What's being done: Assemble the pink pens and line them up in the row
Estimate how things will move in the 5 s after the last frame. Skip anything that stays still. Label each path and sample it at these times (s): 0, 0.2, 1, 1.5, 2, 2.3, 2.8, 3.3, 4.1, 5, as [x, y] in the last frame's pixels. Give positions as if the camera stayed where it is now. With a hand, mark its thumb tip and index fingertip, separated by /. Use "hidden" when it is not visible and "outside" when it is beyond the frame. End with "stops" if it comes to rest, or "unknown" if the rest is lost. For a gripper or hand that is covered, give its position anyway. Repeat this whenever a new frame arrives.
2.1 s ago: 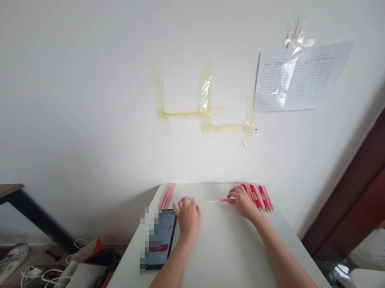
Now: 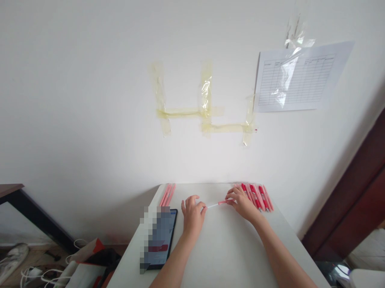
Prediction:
white pen refill: [214, 205] [211, 203] [203, 201] [201, 201] [202, 201] [204, 201] [201, 202] [200, 202] [200, 197] [200, 197]
pink pen barrel: [225, 202] [227, 199] [228, 198] [228, 198] [228, 198] [226, 200] [226, 200] [227, 200] [222, 203] [216, 207]
right hand: [228, 201]/[225, 201] [230, 199]/[227, 199] [231, 198]/[228, 198] [231, 198]/[228, 198] [231, 198]/[228, 198] [229, 200]/[227, 200] [229, 199]/[227, 200] [229, 199]/[227, 199] [226, 202]/[222, 203] [220, 205]/[215, 204]

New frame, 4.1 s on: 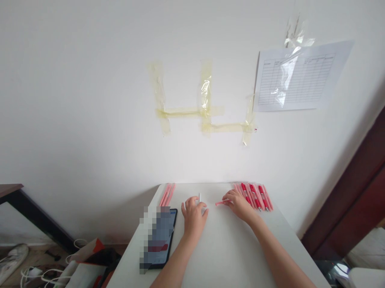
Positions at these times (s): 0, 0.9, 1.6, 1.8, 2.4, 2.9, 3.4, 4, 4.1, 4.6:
pink pen barrel: [222, 202] [216, 206] [216, 206] [218, 205] [222, 203] [222, 202] [218, 205] stops

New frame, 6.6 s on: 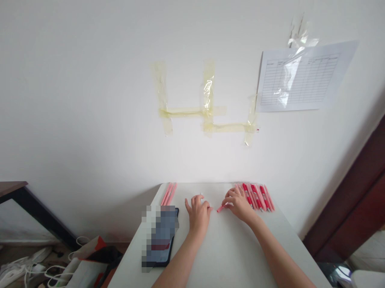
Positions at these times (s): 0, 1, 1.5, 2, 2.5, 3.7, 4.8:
left hand: [210, 208]/[209, 210] [209, 207]/[209, 208] [196, 200]/[197, 198] [191, 203]/[194, 198] [192, 203]/[194, 199] [195, 202]/[197, 201] [197, 204]/[198, 206]
right hand: [227, 204]/[222, 207] [221, 207]/[217, 208] [221, 205]/[217, 205] [225, 203]/[221, 199] [225, 203]/[221, 199] [220, 196]/[215, 194] [204, 197]/[201, 200]

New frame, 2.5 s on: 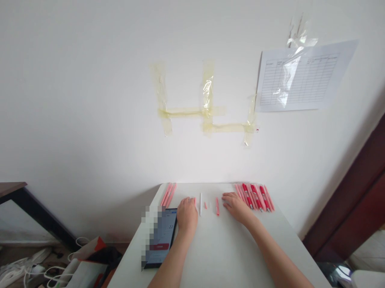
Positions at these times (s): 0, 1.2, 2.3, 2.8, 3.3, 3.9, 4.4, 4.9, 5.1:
white pen refill: [201, 204] [201, 204] [201, 204] [203, 201] [216, 197] [211, 201] stops
left hand: [191, 204]/[194, 199] [195, 203]/[197, 201] [196, 205]/[198, 206] [195, 205]/[197, 205] [195, 205]/[198, 205] [197, 205]/[199, 204] stops
right hand: [225, 204]/[220, 199] [220, 196]/[214, 194] [204, 197]/[201, 200] [209, 192]/[206, 195] [225, 194]/[221, 196] [221, 199]/[216, 200] stops

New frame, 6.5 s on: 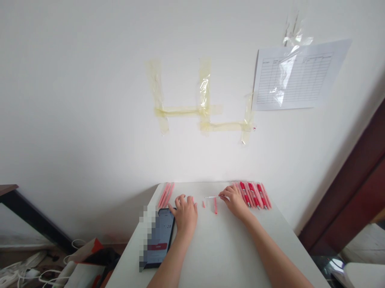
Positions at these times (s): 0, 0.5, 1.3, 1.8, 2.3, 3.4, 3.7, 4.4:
translucent pink pen tube: [193, 200] [193, 199] [200, 200] [201, 200] [204, 201] stops
left hand: [193, 205]/[192, 201] [191, 204]/[190, 203] [195, 203]/[198, 202] [196, 204]/[199, 202] [200, 205]/[202, 203] [202, 205]/[205, 206] [202, 206]/[205, 207] [200, 204]/[202, 204]
right hand: [222, 196]/[218, 197] [223, 196]/[219, 197] [223, 195]/[220, 195] [222, 196]/[218, 197] [218, 198]/[215, 197] [215, 200]/[210, 200] [215, 201]/[210, 200] [217, 199]/[212, 191]

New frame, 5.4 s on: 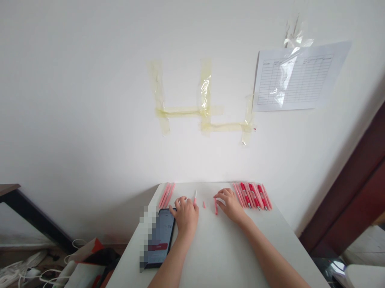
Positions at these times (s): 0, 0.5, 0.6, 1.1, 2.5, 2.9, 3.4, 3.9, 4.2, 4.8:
left hand: [193, 204]/[192, 204] [193, 203]/[192, 204] [195, 204]/[193, 203] [204, 207]/[204, 207] [199, 203]/[201, 202] [199, 203]/[201, 202] [202, 204]/[204, 203] [204, 205]/[205, 205] stops
right hand: [218, 201]/[213, 198] [218, 201]/[214, 198] [218, 201]/[214, 198] [218, 201]/[214, 199] [212, 207]/[204, 208] [211, 208]/[207, 210] [214, 201]/[211, 201] [214, 201]/[210, 202] [212, 202]/[209, 203] [212, 203]/[208, 204]

